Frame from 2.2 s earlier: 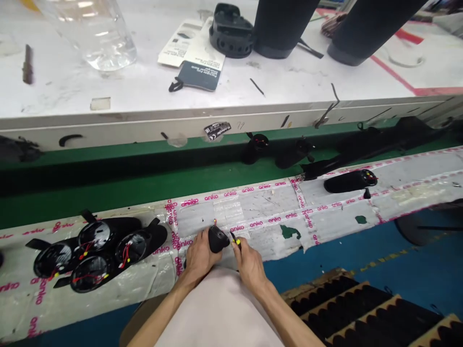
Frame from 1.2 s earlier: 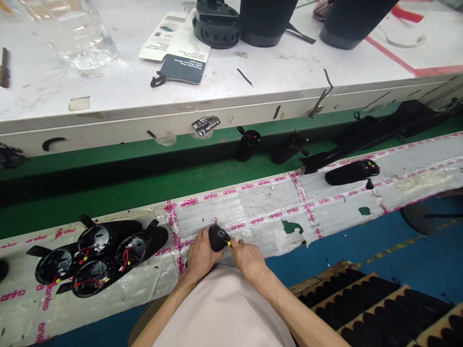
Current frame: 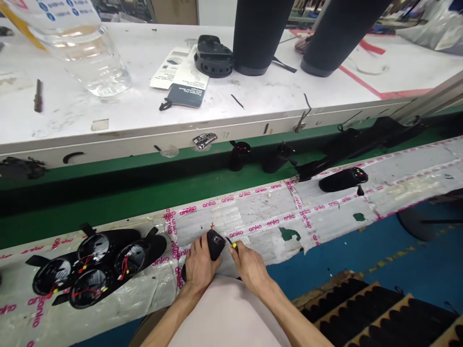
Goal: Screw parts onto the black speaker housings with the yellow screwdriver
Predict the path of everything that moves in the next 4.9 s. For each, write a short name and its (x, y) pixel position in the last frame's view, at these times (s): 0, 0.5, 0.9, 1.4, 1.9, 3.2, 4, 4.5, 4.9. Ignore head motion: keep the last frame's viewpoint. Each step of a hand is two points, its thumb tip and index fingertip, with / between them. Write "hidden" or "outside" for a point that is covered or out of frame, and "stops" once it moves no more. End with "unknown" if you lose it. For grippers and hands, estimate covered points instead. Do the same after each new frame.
yellow and black screwdriver: (234, 246) (225, 246) stops
right hand: (233, 248)/(235, 250) (224, 250)/(227, 251) stops

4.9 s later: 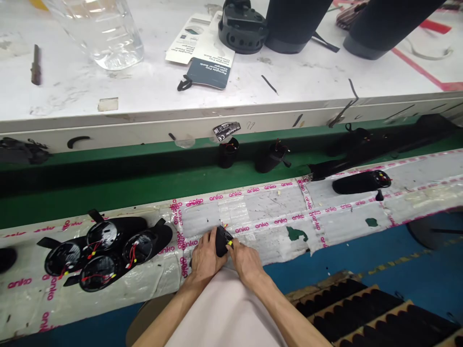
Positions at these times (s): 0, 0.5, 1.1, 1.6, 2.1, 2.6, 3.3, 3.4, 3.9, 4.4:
yellow and black screwdriver: (231, 243) (230, 243) (229, 242) (243, 241) (231, 246) stops

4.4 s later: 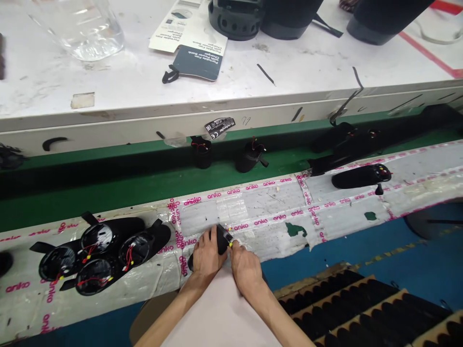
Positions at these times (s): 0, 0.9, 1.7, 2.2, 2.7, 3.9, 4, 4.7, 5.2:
yellow and black screwdriver: (231, 244) (231, 239) (246, 242) (233, 244) (233, 245) (233, 244) (234, 242) (236, 250) (237, 249)
left hand: (222, 248)/(214, 227) (222, 246)/(214, 227) (222, 249)/(214, 226) (224, 246)/(211, 224) (224, 245)/(211, 224) (227, 245)/(213, 226) (227, 245)/(213, 225) (225, 247)/(213, 227) (216, 259)/(221, 230)
right hand: (234, 249)/(234, 247) (229, 249)/(233, 244) (243, 245)/(241, 239) (234, 251)/(233, 246) (233, 252)/(234, 249) (231, 251)/(235, 248) (232, 251)/(236, 248) (236, 260)/(236, 259) (239, 256)/(240, 254)

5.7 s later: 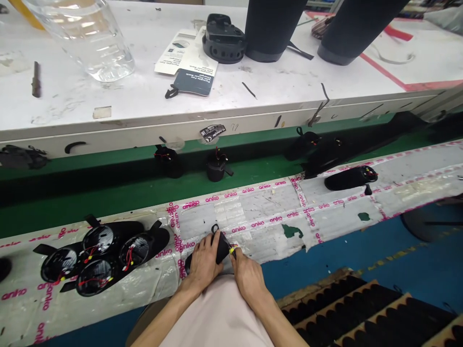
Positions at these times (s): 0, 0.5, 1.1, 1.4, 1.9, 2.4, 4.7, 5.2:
yellow and black screwdriver: (232, 251) (231, 248) (237, 249) (236, 252) (231, 257) (229, 257) hidden (148, 194)
black speaker housing: (217, 250) (217, 248) (215, 248) (221, 253) (214, 251) (215, 251) hidden (172, 249)
black speaker housing: (167, 162) (167, 162) (167, 162) (167, 162) (167, 162) (167, 162) hidden (91, 199)
left hand: (216, 259)/(219, 231) (216, 259)/(218, 230) (216, 259)/(206, 227) (217, 264)/(214, 238) stops
right hand: (234, 257)/(236, 255) (234, 255)/(235, 245) (235, 252)/(236, 252) (237, 256)/(238, 254) (235, 262)/(235, 261) (234, 263)/(235, 257) unknown

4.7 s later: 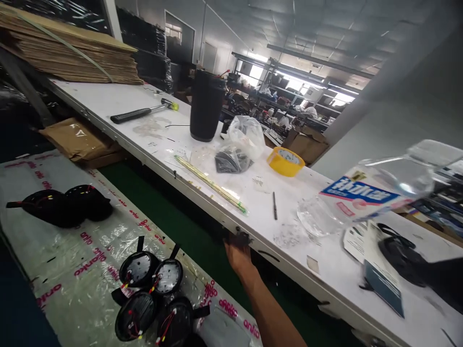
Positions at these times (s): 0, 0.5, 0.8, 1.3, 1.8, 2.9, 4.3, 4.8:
yellow and black screwdriver: hidden (237, 269) outside outside outside outside outside outside
black speaker housing: hidden (229, 259) (262, 338) outside outside outside outside outside

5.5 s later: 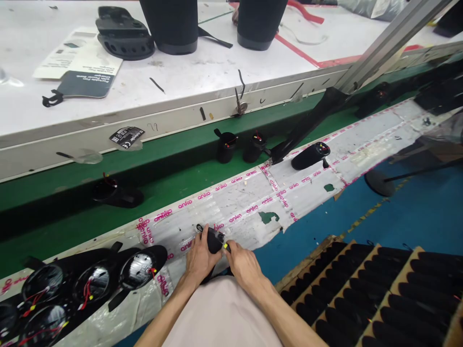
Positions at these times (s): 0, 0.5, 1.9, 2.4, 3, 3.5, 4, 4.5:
right hand: (228, 251)/(227, 247) (226, 249)/(228, 248) (228, 249)/(229, 251) (229, 248)/(231, 249) (229, 257)/(230, 260) (233, 249)/(231, 249) stops

